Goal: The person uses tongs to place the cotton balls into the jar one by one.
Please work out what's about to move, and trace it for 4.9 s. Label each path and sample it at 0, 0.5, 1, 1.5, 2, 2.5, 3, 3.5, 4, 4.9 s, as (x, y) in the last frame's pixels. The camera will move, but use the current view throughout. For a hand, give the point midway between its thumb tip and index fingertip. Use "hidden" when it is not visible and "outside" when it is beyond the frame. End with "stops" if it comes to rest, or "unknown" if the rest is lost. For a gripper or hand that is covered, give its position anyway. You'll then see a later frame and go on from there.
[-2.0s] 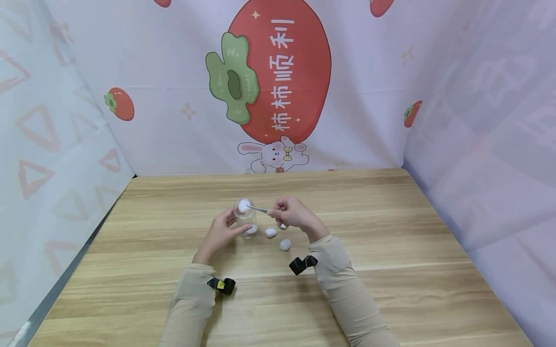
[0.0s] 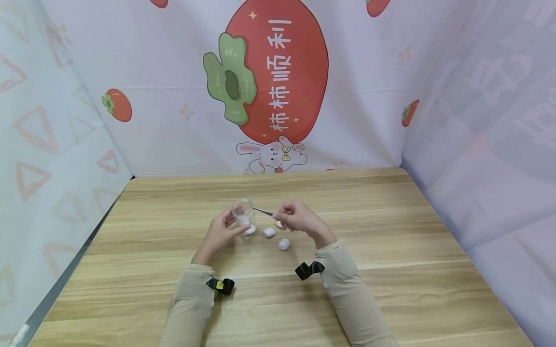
metal tweezers: (268, 213) (273, 215) (277, 217) (283, 217) (289, 215) (295, 214) (302, 214) (305, 215) (307, 217) (308, 222)
right hand: (275, 221) (281, 223) (285, 225) (290, 226) (296, 224) (302, 222) (307, 222) (310, 224) (311, 226) (312, 230)

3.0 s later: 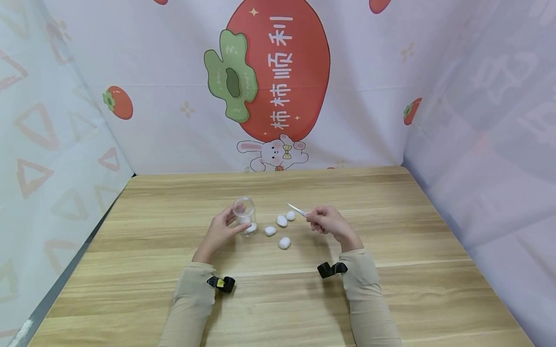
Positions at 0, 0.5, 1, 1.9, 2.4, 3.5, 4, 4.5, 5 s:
metal tweezers: (302, 213) (306, 214) (308, 216) (308, 221) stops

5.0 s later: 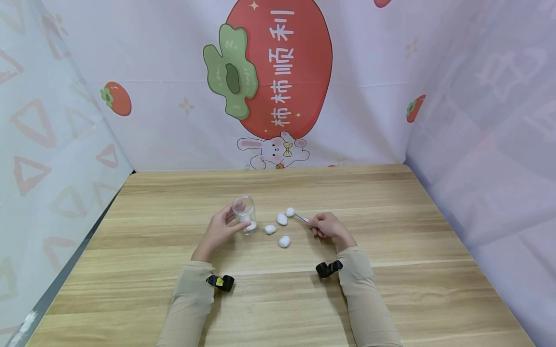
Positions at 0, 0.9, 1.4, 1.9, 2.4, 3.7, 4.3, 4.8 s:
metal tweezers: (307, 222) (308, 217) (307, 214) (307, 211) (303, 211) (290, 205) (284, 205) (275, 207)
white cotton ball: (290, 212) (292, 208) (291, 205) (289, 202) (285, 201) (271, 196) (265, 195) (255, 199)
right hand: (310, 227) (312, 224) (313, 222) (312, 220) (309, 218) (295, 214) (290, 214) (282, 215)

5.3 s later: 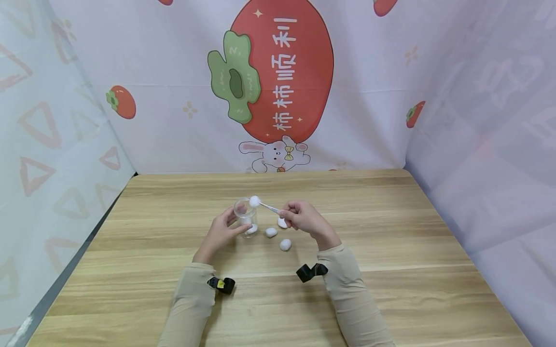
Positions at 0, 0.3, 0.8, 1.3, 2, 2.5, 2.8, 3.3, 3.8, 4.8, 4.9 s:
metal tweezers: (275, 210) (270, 212) (266, 213) (265, 214) (264, 215) (271, 221) (271, 220) (277, 220) (283, 219) (296, 220) (298, 222)
white cotton ball: (255, 201) (250, 204) (247, 206) (245, 207) (246, 210) hidden hidden hidden hidden hidden hidden
right hand: (281, 218) (277, 219) (272, 221) (271, 222) (271, 224) (277, 229) (277, 230) (283, 228) (289, 227) (302, 228) (304, 229)

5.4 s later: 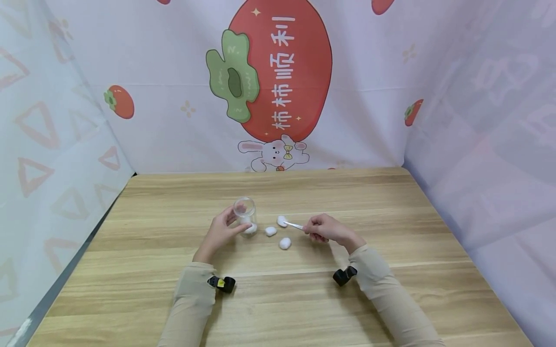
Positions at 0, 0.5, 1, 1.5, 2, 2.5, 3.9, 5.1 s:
metal tweezers: (300, 227) (303, 230) (305, 236) (305, 240) (304, 242) (303, 244) (303, 239) (300, 225)
white cotton ball: (285, 243) (285, 243) (285, 243) (285, 243) (285, 243) (283, 245) (282, 238) (279, 222)
right hand: (306, 234) (310, 238) (313, 244) (313, 247) (312, 249) (310, 249) (310, 245) (308, 232)

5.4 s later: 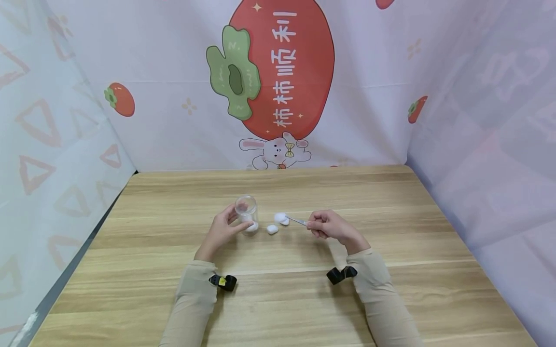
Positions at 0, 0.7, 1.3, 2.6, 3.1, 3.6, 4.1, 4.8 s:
metal tweezers: (301, 222) (298, 217) (293, 213) (281, 208) (277, 206) (273, 205) (270, 208) (268, 206)
white cotton ball: (280, 217) (276, 211) (271, 207) (259, 203) (255, 201) (250, 201) (247, 201) (247, 215)
right hand: (310, 229) (306, 225) (301, 221) (289, 216) (284, 214) (279, 213) (276, 214) (274, 214)

